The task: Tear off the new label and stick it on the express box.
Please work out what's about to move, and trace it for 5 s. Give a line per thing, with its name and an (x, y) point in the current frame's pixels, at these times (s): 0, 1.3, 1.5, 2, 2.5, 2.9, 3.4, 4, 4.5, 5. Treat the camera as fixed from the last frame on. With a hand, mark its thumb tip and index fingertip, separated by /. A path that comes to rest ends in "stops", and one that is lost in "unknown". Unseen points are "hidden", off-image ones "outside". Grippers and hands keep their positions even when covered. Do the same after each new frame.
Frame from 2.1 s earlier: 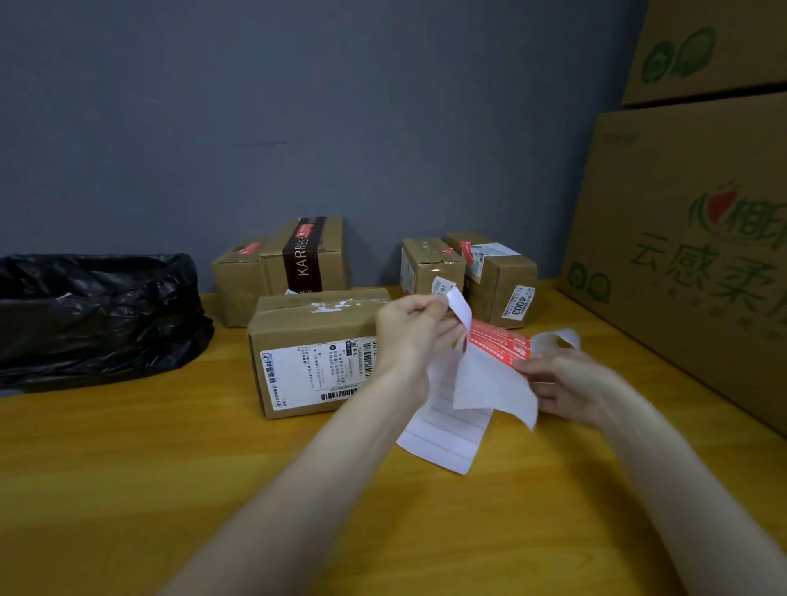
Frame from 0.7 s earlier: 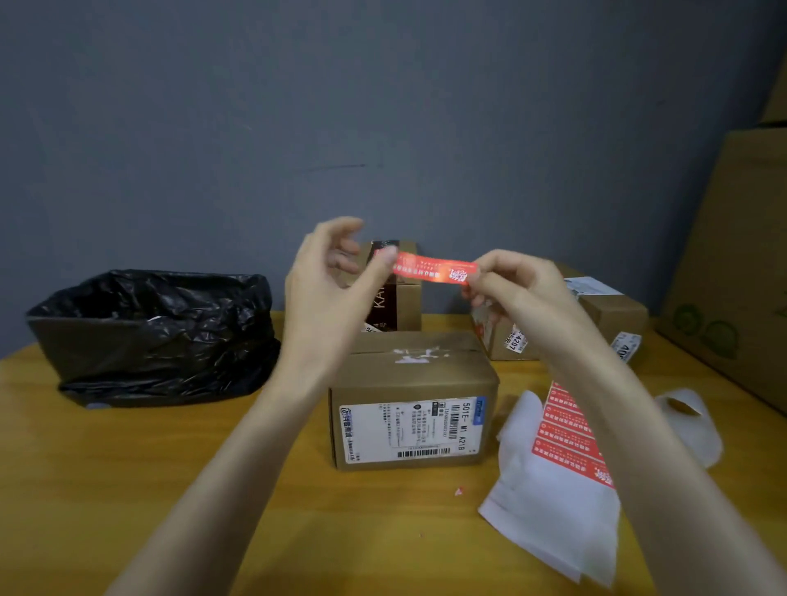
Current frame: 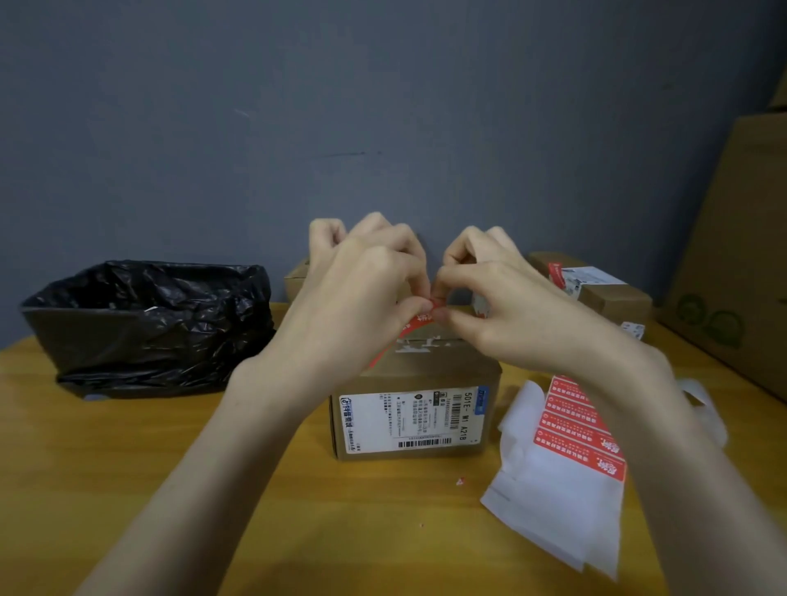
new red label strip: (416, 324) (443, 253) (425, 264) (416, 283) (413, 318) (412, 337) (407, 338) stops
left hand: (441, 307)/(428, 311) (383, 217)/(342, 284) (428, 276)/(408, 267) (391, 283)/(375, 264) (387, 296)/(380, 319) (383, 311)/(372, 336) (381, 313)/(373, 337) (378, 310)/(369, 338) (378, 309)/(368, 323) (384, 314)/(364, 324)
right hand: (421, 306)/(429, 310) (475, 245)/(474, 252) (456, 254)/(456, 266) (447, 279)/(458, 265) (441, 298)/(443, 314) (444, 309)/(451, 329) (438, 308)/(447, 331) (434, 311)/(445, 331) (434, 313)/(450, 339) (434, 316)/(452, 309)

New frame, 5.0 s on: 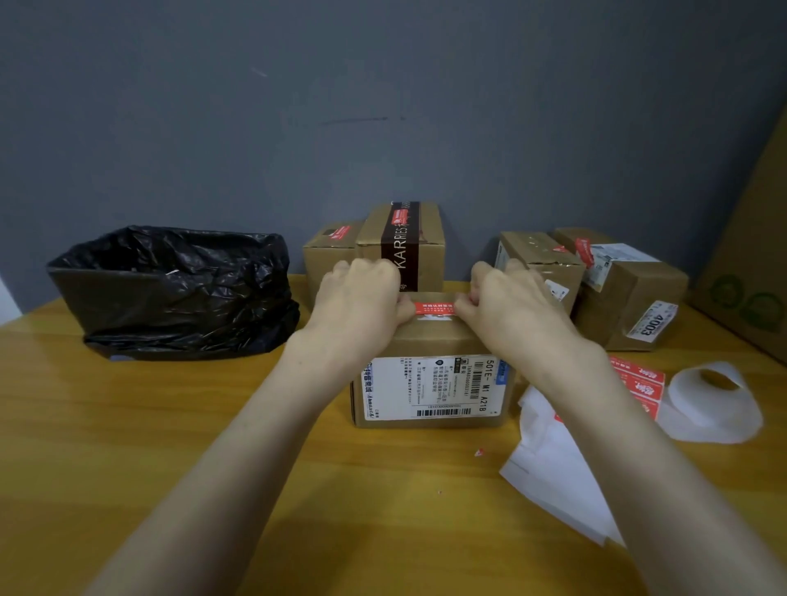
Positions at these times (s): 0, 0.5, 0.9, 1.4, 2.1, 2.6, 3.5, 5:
brown cardboard express box with white and blue shipping label: (432, 364) (432, 364) (432, 364) (432, 364) (432, 364) (432, 364) (460, 261) (402, 396)
left hand: (406, 282)/(385, 292) (374, 262)/(393, 255) (399, 291)/(420, 278) (395, 299)/(418, 289) (380, 302)/(397, 304) (397, 341)/(401, 258) (430, 283)/(371, 184) (386, 297)/(409, 259)
right hand: (457, 286)/(476, 281) (489, 256)/(482, 257) (471, 294)/(447, 294) (477, 303)/(456, 306) (514, 300)/(500, 305) (489, 312)/(484, 262) (475, 308)/(508, 174) (443, 321)/(452, 294)

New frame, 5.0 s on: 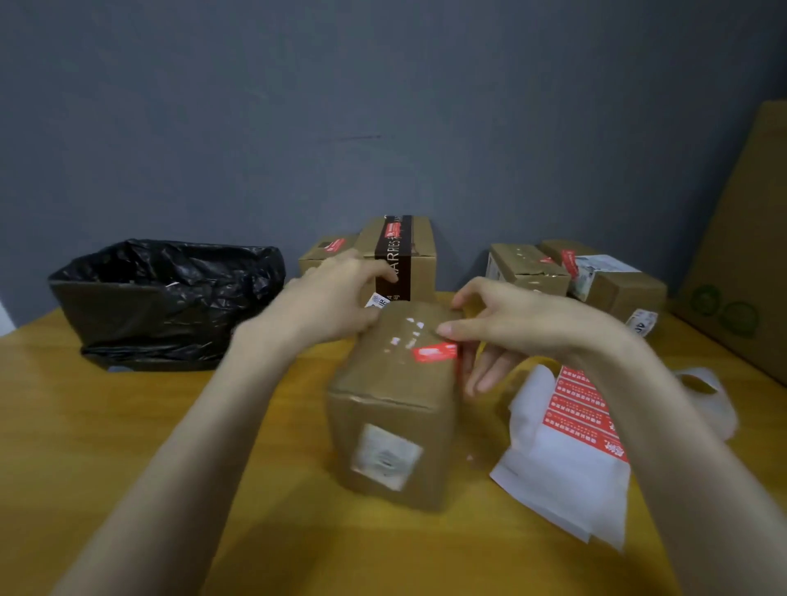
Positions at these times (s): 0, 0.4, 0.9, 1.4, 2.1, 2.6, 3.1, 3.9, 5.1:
brown cardboard express box with white and blue shipping label: (396, 403) (396, 409) (423, 395) (422, 393) (420, 390) (418, 384) stops
old red label strip: (435, 353) (435, 353) (435, 353) (427, 370) (426, 369) (427, 377) (445, 391) (470, 314) (441, 299)
left hand: (380, 307)/(402, 271) (412, 436)/(396, 349) (382, 409)/(404, 316) (379, 400)/(403, 310) (386, 390)/(401, 310) (386, 380)/(395, 301) (382, 381)/(396, 300) (457, 268)/(438, 257) (427, 259)/(428, 265)
right hand: (434, 330)/(443, 304) (450, 337)/(422, 306) (385, 341)/(387, 345) (389, 333)/(396, 341) (412, 353)/(388, 279) (413, 360)/(416, 364) (452, 390)/(445, 391) (445, 296)/(447, 304) (443, 326)/(421, 276)

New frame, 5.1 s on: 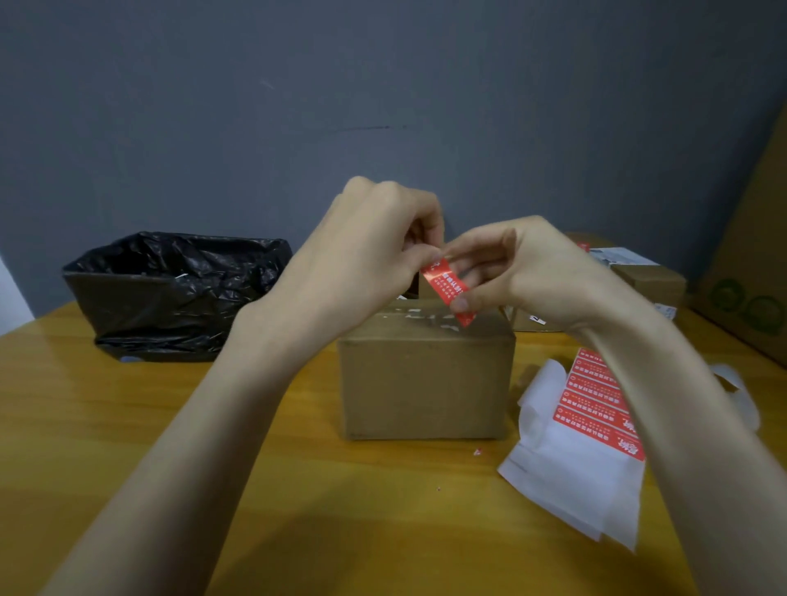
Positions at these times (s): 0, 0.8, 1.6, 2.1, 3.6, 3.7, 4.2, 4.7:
old red label strip: (448, 289) (467, 302) (460, 273) (440, 269) (431, 283) (434, 280) (431, 285) (431, 274)
left hand: (436, 249)/(436, 255) (458, 262)/(458, 265) (442, 246)/(436, 251) (411, 249)/(407, 251) (426, 250)/(403, 263) (404, 257)/(397, 261) (413, 267)/(407, 278) (398, 264)/(395, 269)
right hand: (451, 318)/(429, 267) (449, 311)/(440, 282) (468, 307)/(447, 251) (461, 283)/(463, 274) (448, 260)/(465, 229) (450, 260)/(468, 234) (453, 255)/(468, 230) (452, 268)/(474, 250)

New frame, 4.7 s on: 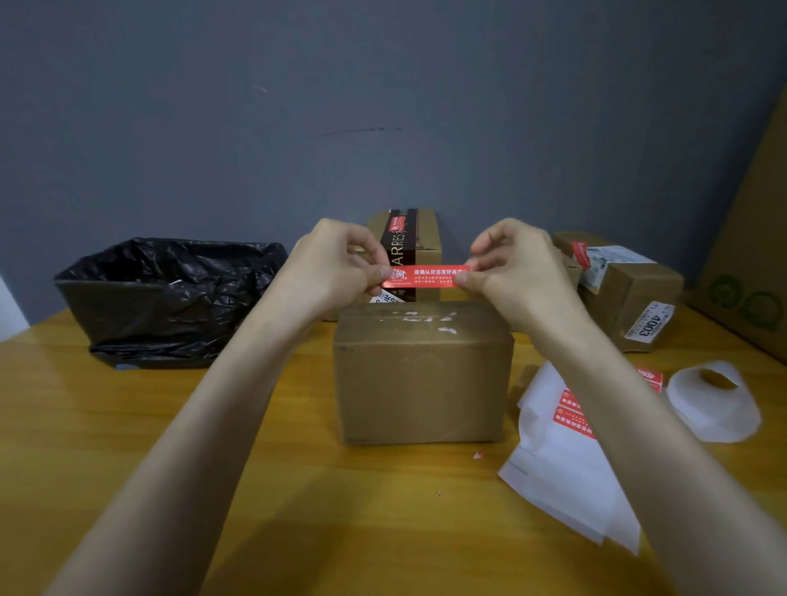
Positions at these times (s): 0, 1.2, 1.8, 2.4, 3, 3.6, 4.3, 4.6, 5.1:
old red label strip: (427, 276) (418, 311) (417, 315) (419, 320) (419, 327) stops
left hand: (393, 267)/(391, 272) (392, 296)/(385, 277) (391, 301)/(384, 278) (389, 307)/(385, 282) (377, 306)/(366, 306) (354, 319)/(400, 302) (352, 322)/(425, 307) (354, 321)/(418, 313) (336, 313)/(393, 319)
right hand: (448, 270)/(470, 252) (453, 295)/(449, 266) (452, 300)/(444, 271) (459, 305)/(443, 279) (447, 315)/(464, 299) (463, 329)/(442, 320) (457, 338)/(411, 306) (459, 334)/(422, 319) (472, 341)/(449, 326)

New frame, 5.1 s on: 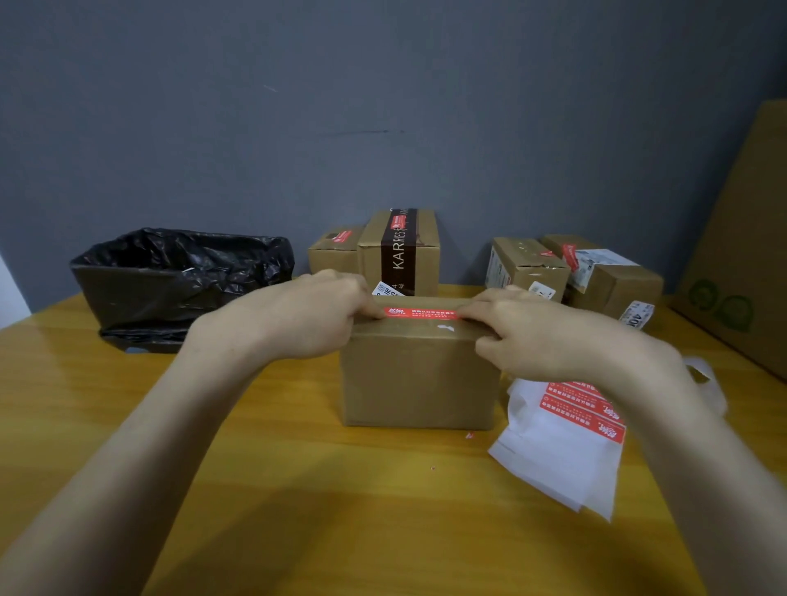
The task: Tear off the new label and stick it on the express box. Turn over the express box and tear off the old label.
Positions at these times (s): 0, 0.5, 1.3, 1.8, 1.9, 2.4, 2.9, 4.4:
brown cardboard express box with white and blue shipping label: (419, 364) (419, 364) (425, 335) (472, 304) (480, 303) (474, 298) (473, 296) (467, 253)
left hand: (343, 300)/(394, 308) (376, 307)/(428, 290) (398, 338)/(378, 264) (494, 329)/(463, 251) (509, 326)/(477, 252) (493, 329)/(458, 263) (467, 314)/(475, 332) (494, 265)/(484, 278)
right hand: (467, 328)/(446, 315) (444, 346)/(410, 295) (526, 267)/(509, 260) (486, 272)/(501, 269) (481, 285)/(501, 275) (484, 318)/(493, 279) (504, 298)/(510, 303) (516, 292)/(505, 302)

